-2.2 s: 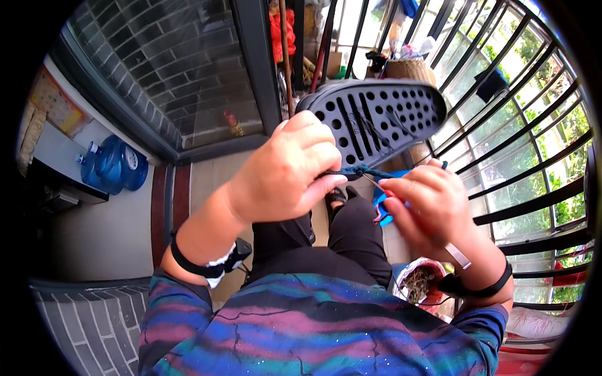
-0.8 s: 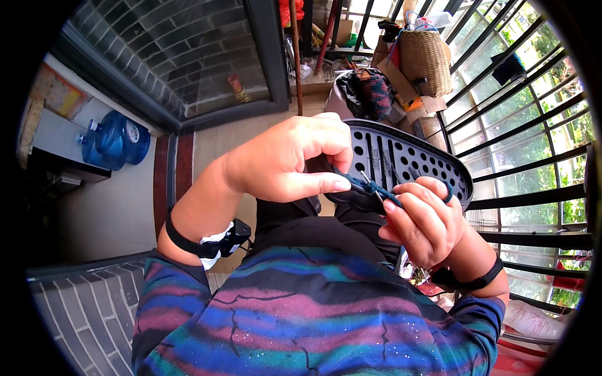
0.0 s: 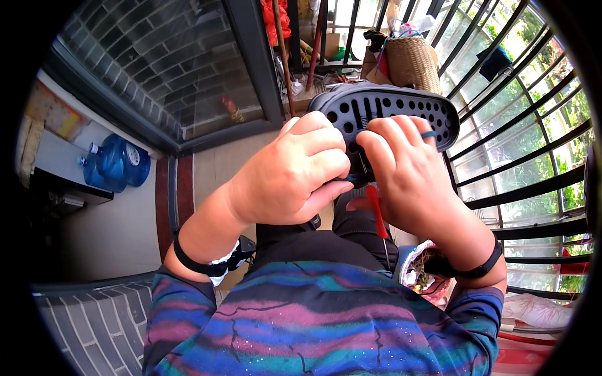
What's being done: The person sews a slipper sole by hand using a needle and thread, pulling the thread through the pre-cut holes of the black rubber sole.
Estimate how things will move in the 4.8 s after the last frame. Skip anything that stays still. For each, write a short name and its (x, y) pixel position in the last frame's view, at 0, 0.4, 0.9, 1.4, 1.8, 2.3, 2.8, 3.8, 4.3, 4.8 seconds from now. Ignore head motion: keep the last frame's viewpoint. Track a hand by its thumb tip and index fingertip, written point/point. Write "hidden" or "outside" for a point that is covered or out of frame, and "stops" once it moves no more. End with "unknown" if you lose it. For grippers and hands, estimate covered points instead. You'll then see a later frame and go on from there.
black rubber slipper sole: (376, 113) (373, 116) (370, 111) (371, 113) (369, 107) (373, 97) (357, 93) (370, 106) (376, 105) (372, 102)
red-handled crochet hook: (377, 212) (383, 204) (385, 202) (384, 208) (374, 210) (371, 208) (361, 178) (381, 184) (385, 207) (370, 217)
teal yarn: (356, 179) (360, 175) (369, 155) (372, 158) (361, 166) (376, 175) (360, 147) (362, 145) (369, 160) (365, 151)
left hand: (338, 188)/(339, 176) (338, 186)/(336, 175) (332, 169)/(325, 161) (332, 174)/(322, 166) (333, 181)/(333, 171) (335, 185)/(334, 175) (325, 166)/(321, 158) (329, 169)/(321, 161) (336, 176)/(331, 166) (332, 175)/(326, 166)
right hand: (359, 196)/(363, 142) (356, 184)/(384, 144) (362, 187)/(381, 174) (368, 181)/(392, 175) (353, 185)/(374, 143) (360, 175)/(383, 151) (373, 185)/(377, 171) (382, 177)/(386, 145) (378, 175)/(385, 137) (370, 181)/(388, 151)

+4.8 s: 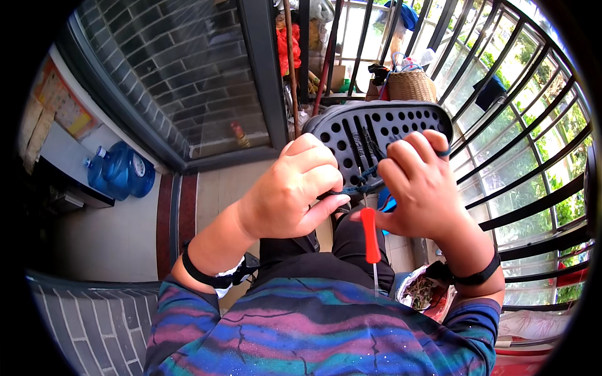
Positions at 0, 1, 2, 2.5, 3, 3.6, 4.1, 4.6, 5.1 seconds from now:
black rubber slipper sole: (374, 137) (362, 244) (355, 283) (351, 278) (346, 278) (350, 216) (362, 185) (363, 193) (361, 193)
red-handled crochet hook: (370, 235) (375, 242) (417, 259) (411, 259) (394, 269) (386, 275) (388, 254) (406, 269) (401, 244)
teal yarn: (367, 179) (351, 221) (330, 259) (326, 242) (322, 240) (341, 234) (357, 217) (352, 242) (350, 237)
left hand: (338, 198)/(334, 190) (318, 224)/(308, 207) (286, 254)/(289, 232) (284, 249)/(286, 228) (286, 253)/(288, 232) (302, 242)/(294, 222) (310, 239)/(300, 219) (308, 254)/(303, 240) (302, 255)/(307, 242)
right hand: (370, 204)/(386, 178) (370, 246)/(366, 226) (391, 265)/(369, 258) (372, 268)/(362, 253) (357, 275)/(348, 259) (365, 263)/(366, 238) (357, 250)/(383, 187) (369, 275)/(371, 253) (362, 251)/(376, 252)

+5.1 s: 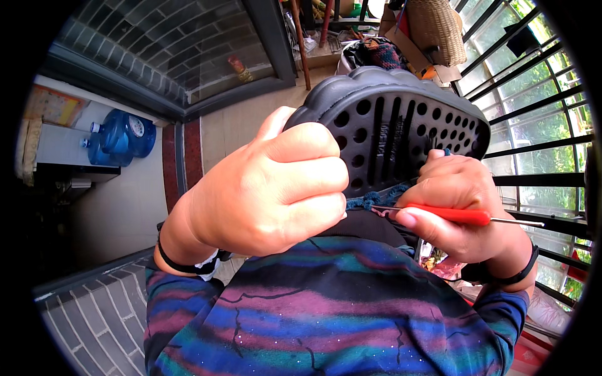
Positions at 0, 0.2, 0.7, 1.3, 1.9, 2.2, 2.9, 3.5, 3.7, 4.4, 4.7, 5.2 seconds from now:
black rubber slipper sole: (395, 133) (387, 122) (397, 121) (395, 130) (407, 96) (409, 70) (432, 31) (412, 15) (407, 63) (392, 149) (385, 138) (394, 72)
red-handled crochet hook: (450, 214) (421, 237) (456, 227) (448, 199) (401, 231) (413, 222) (429, 200) (424, 185) (437, 209) (471, 190) (413, 230) (395, 193)
teal yarn: (380, 197) (374, 185) (384, 193) (376, 193) (394, 186) (399, 152) (412, 106) (418, 87) (394, 136) (366, 182) (372, 170) (380, 120)
left hand: (313, 219)/(319, 206) (320, 207)/(322, 191) (320, 219)/(321, 202) (321, 222)/(326, 206) (342, 201)/(336, 187) (352, 179)/(344, 163) (375, 100)/(367, 96) (354, 80)/(341, 79) (342, 96)/(326, 108) (318, 141)/(300, 148) (313, 125)/(295, 134) (328, 111)/(310, 123)
right hand: (397, 220)/(414, 219) (384, 215)/(400, 209) (407, 225)/(413, 215) (393, 204)/(423, 217) (380, 201)/(401, 201) (385, 176)/(428, 123) (403, 134)/(440, 93) (410, 149)/(438, 79) (422, 191)/(434, 155) (441, 203)/(412, 198) (389, 217)/(398, 189) (385, 159)/(408, 113)

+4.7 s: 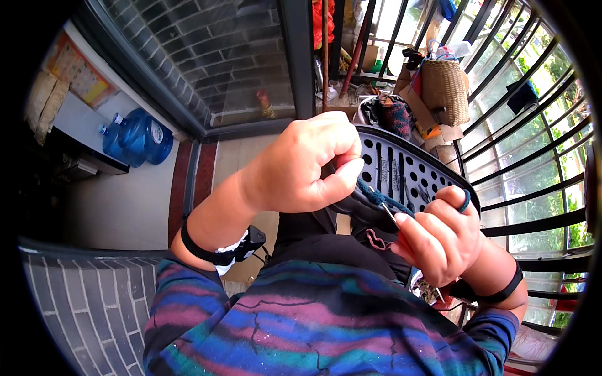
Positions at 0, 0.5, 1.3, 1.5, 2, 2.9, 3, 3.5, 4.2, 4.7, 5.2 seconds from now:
black rubber slipper sole: (395, 179) (406, 135) (424, 115) (418, 118) (418, 113) (421, 116) (418, 115) (415, 121) (377, 275) (371, 271) (376, 248)
red-handled crochet hook: (409, 246) (398, 218) (401, 223) (383, 210) (405, 206) (402, 222) (392, 218) (409, 191) (406, 251) (441, 229) (399, 250)
teal yarn: (384, 200) (393, 166) (393, 171) (393, 173) (403, 161) (399, 186) (402, 181) (406, 159) (360, 205) (348, 226) (352, 203)
left hand: (347, 164)/(336, 168) (360, 156)/(349, 162) (381, 161)/(376, 165) (376, 155)/(370, 156) (377, 155)/(372, 154) (383, 172)/(377, 169) (379, 167)/(372, 166) (368, 137)/(358, 143) (357, 189)/(334, 173) (343, 204)/(323, 188) (345, 181)/(325, 173)
right hand: (392, 238)/(400, 214) (393, 194)/(412, 164) (396, 177)/(409, 152) (387, 193)/(420, 151) (398, 170)/(415, 134) (397, 184)/(416, 152) (397, 188)/(423, 159) (409, 186)/(418, 173) (385, 237)/(383, 213) (420, 240)/(392, 239) (379, 238)/(391, 221)

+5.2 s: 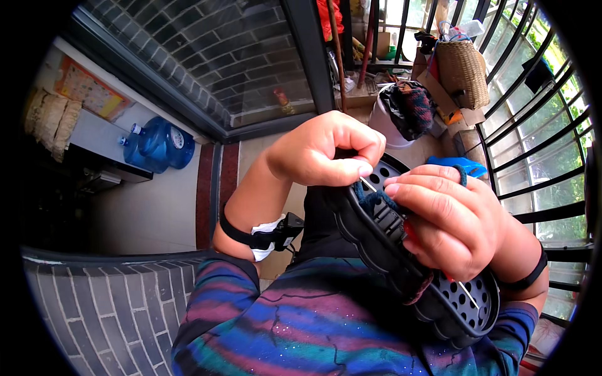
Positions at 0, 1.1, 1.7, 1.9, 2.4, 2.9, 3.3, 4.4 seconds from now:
black rubber slipper sole: (400, 244) (362, 161) (368, 176) (368, 178) (370, 182) (372, 182) (369, 178) (369, 170)
red-handled crochet hook: (423, 246) (395, 198) (392, 199) (392, 197) (390, 198) (384, 206) (384, 230) (383, 228)
teal yarn: (373, 198) (364, 195) (364, 208) (366, 208) (365, 211) (358, 216) (364, 214) (365, 206)
left hand: (364, 176)/(343, 169) (339, 204)/(336, 201) (346, 226)/(347, 217) (344, 226)/(346, 216) (344, 229)/(348, 216) (342, 232)/(345, 220) (343, 223)/(347, 213) (347, 215)/(350, 199)
right hand: (403, 234)/(414, 216) (383, 195)/(377, 200) (377, 201)/(378, 209) (379, 199)/(379, 210) (375, 198)/(378, 213) (364, 212)/(374, 214) (371, 233)/(378, 222) (373, 231)/(373, 215)

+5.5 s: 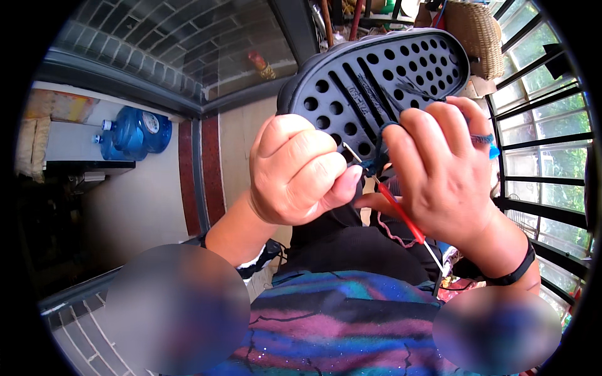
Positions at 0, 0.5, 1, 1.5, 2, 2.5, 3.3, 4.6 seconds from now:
black rubber slipper sole: (372, 92) (381, 61) (400, 142) (419, 206) (425, 188) (446, 98) (426, 83) (461, 163)
red-handled crochet hook: (401, 212) (398, 237) (468, 258) (479, 282) (425, 279) (420, 278) (439, 266) (441, 277)
teal yarn: (377, 158) (363, 109) (382, 209) (392, 245) (410, 231) (414, 220) (421, 200) (439, 202)
left hand: (351, 161)/(337, 163) (357, 144)/(342, 156) (332, 174)/(315, 189) (354, 201)/(332, 215) (363, 199)/(341, 210) (391, 201)/(379, 209) (369, 179)/(352, 193) (384, 166)/(357, 185)
right hand: (369, 193)/(401, 135) (368, 179)/(379, 108) (416, 247)/(417, 228) (425, 289)/(422, 257) (399, 254)/(438, 238) (388, 234)/(392, 176) (428, 253)/(451, 250) (425, 235)/(451, 226)

